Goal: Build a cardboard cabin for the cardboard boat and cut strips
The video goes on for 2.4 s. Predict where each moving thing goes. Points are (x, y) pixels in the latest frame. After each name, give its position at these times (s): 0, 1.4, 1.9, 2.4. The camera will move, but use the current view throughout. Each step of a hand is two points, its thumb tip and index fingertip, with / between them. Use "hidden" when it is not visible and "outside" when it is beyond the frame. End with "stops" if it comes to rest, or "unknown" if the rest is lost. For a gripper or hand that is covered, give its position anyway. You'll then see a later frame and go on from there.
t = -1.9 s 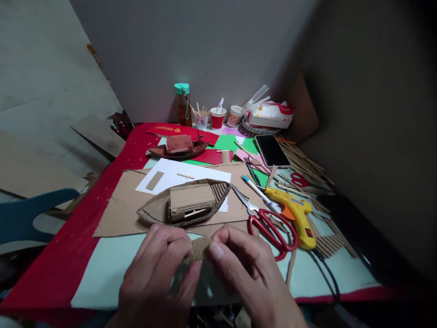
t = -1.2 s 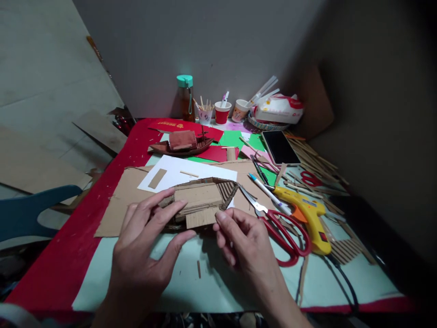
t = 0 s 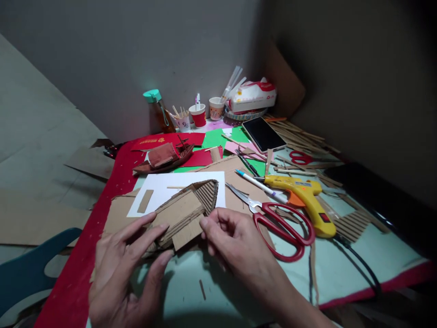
small rectangular cardboard piece: (188, 233) (192, 234) (212, 259) (224, 254)
cardboard cabin with curved roof: (176, 217) (178, 217) (147, 197) (193, 197)
left hand: (162, 246)/(168, 227) (166, 238)/(171, 202) (118, 206)/(120, 180) (169, 210)/(162, 177)
right hand: (199, 216)/(209, 243) (205, 216)/(211, 240) (224, 241)/(222, 255) (250, 232)/(238, 217)

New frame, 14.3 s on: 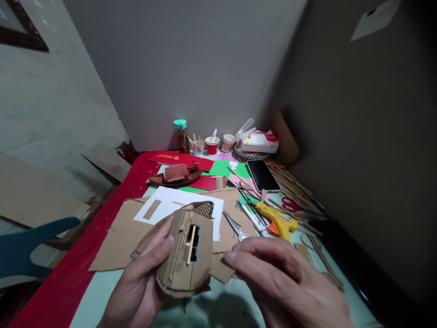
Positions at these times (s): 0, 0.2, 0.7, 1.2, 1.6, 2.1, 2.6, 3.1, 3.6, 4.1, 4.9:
small rectangular cardboard piece: (221, 268) (231, 279) (225, 265) (225, 264) (227, 266) (232, 268) (233, 264) (235, 270) (235, 273) (205, 309) (204, 215)
cardboard cabin with curved roof: (187, 253) (194, 257) (200, 262) (205, 267) (208, 268) (211, 271) (211, 267) (211, 269) (212, 270) (196, 294) (204, 235)
left hand: (172, 232)/(180, 211) (180, 233)/(186, 211) (198, 236)/(194, 210) (201, 242)/(199, 212) (206, 245)/(199, 216) (210, 244)/(203, 216) (214, 245)/(200, 214) (216, 248)/(201, 214) (218, 249)/(207, 214) (197, 253)/(220, 223) (168, 233)/(176, 201)
right hand: (238, 256)/(225, 250) (235, 279)/(230, 271) (222, 266)/(232, 236) (223, 264)/(227, 238) (227, 263)/(227, 241) (233, 264)/(234, 245) (239, 262)/(236, 241) (238, 258)/(237, 239) (239, 255)/(239, 256) (253, 260)/(240, 233) (228, 246)/(235, 207)

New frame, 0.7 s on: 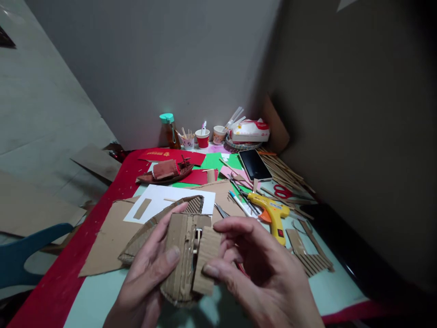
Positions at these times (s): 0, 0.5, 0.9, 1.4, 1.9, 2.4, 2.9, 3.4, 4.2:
small rectangular cardboard piece: (206, 261) (207, 260) (210, 261) (214, 263) (217, 258) (219, 264) (219, 267) (186, 308) (188, 211)
cardboard cabin with curved roof: (184, 259) (190, 263) (193, 264) (197, 267) (197, 262) (197, 265) (198, 266) (178, 293) (188, 231)
left hand: (180, 233)/(180, 206) (183, 239)/(185, 208) (189, 242)/(185, 211) (192, 240)/(190, 212) (197, 241)/(187, 210) (199, 244)/(188, 209) (201, 244)/(193, 210) (176, 251)/(205, 217) (146, 234)/(160, 199)
right hand: (204, 262)/(213, 231) (206, 259)/(208, 233) (210, 258)/(210, 235) (217, 258)/(216, 239) (225, 255)/(219, 235) (223, 252)/(220, 232) (224, 249)/(224, 249) (237, 252)/(225, 226) (213, 240)/(221, 200)

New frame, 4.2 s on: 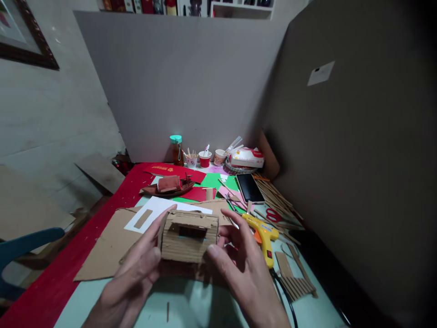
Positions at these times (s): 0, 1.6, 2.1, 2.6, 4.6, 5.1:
small rectangular cardboard piece: (190, 220) (182, 254) (147, 327) hidden (189, 241) (180, 243)
cardboard cabin with curved roof: (189, 238) (183, 249) (164, 302) hidden (197, 237) (192, 237)
plain cardboard boat hull: (134, 255) (134, 255) (134, 255) (163, 241) (170, 196) (168, 196)
left hand: (158, 234)/(167, 209) (156, 233)/(169, 213) (134, 279)/(157, 250) (120, 256)/(123, 246) (146, 194)/(147, 195) (148, 220)/(141, 223)
right hand: (209, 248)/(218, 214) (211, 265)/(199, 250) unknown

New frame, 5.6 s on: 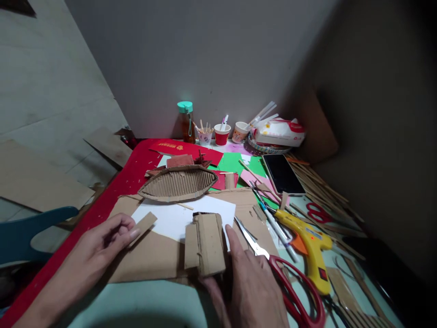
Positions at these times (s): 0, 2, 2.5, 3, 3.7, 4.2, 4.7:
plain cardboard boat hull: (178, 184) (176, 186) (245, 165) (277, 176) (244, 193) (245, 198) (245, 198)
small rectangular cardboard piece: (141, 229) hidden hidden (123, 234) (140, 246) (136, 326) outside
right hand: (207, 271)/(230, 221) (202, 167)/(207, 170) (275, 160)/(279, 163) (316, 181)/(314, 184) (269, 208)/(268, 207) (281, 283)/(269, 268) unknown

